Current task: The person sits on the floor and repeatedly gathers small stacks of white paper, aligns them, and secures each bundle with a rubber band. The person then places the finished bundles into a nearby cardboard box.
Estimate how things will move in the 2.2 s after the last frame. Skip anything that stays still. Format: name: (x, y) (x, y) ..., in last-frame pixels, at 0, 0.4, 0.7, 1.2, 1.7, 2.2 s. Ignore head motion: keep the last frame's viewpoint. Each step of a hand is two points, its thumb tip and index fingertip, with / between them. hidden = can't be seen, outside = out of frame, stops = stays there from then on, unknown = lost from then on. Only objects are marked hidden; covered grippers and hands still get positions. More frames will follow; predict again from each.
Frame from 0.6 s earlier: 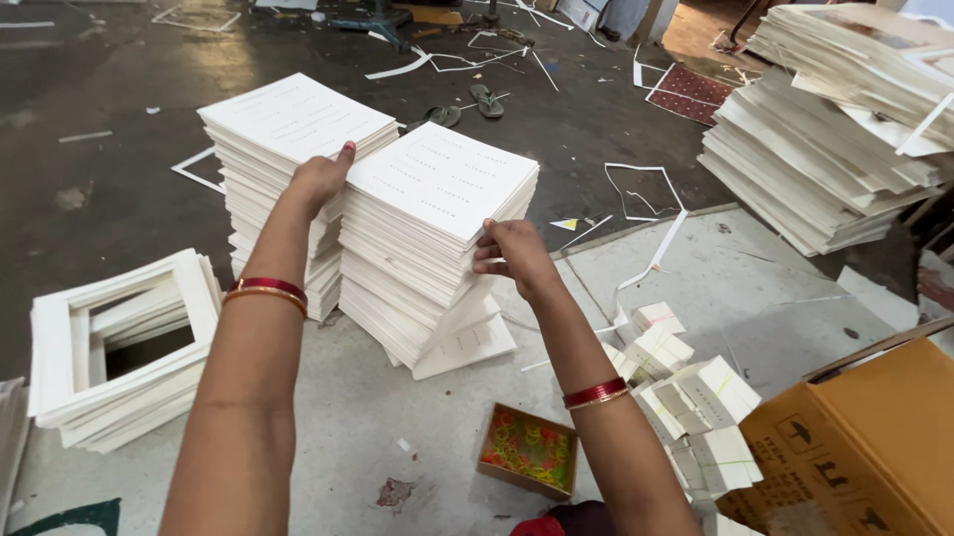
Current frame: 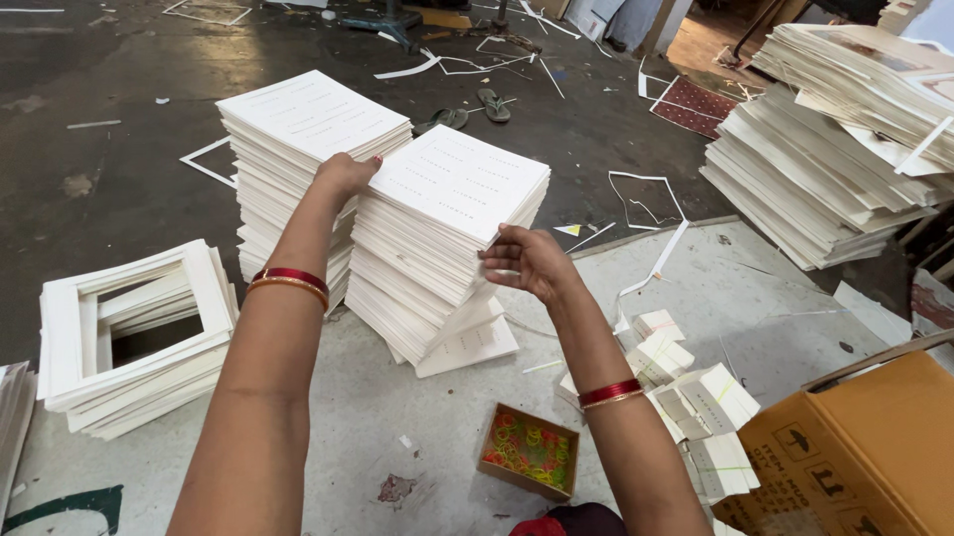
left hand: (381, 160)/(355, 175) (377, 141)/(355, 159) (380, 166)/(374, 174) (381, 168)/(380, 177) (379, 209)/(397, 223) (383, 202)/(416, 186)
right hand: (506, 225)/(495, 240) (514, 219)/(501, 235) (514, 229)/(503, 240) (515, 215)/(503, 226) (499, 214)/(495, 214) (492, 215)/(484, 211)

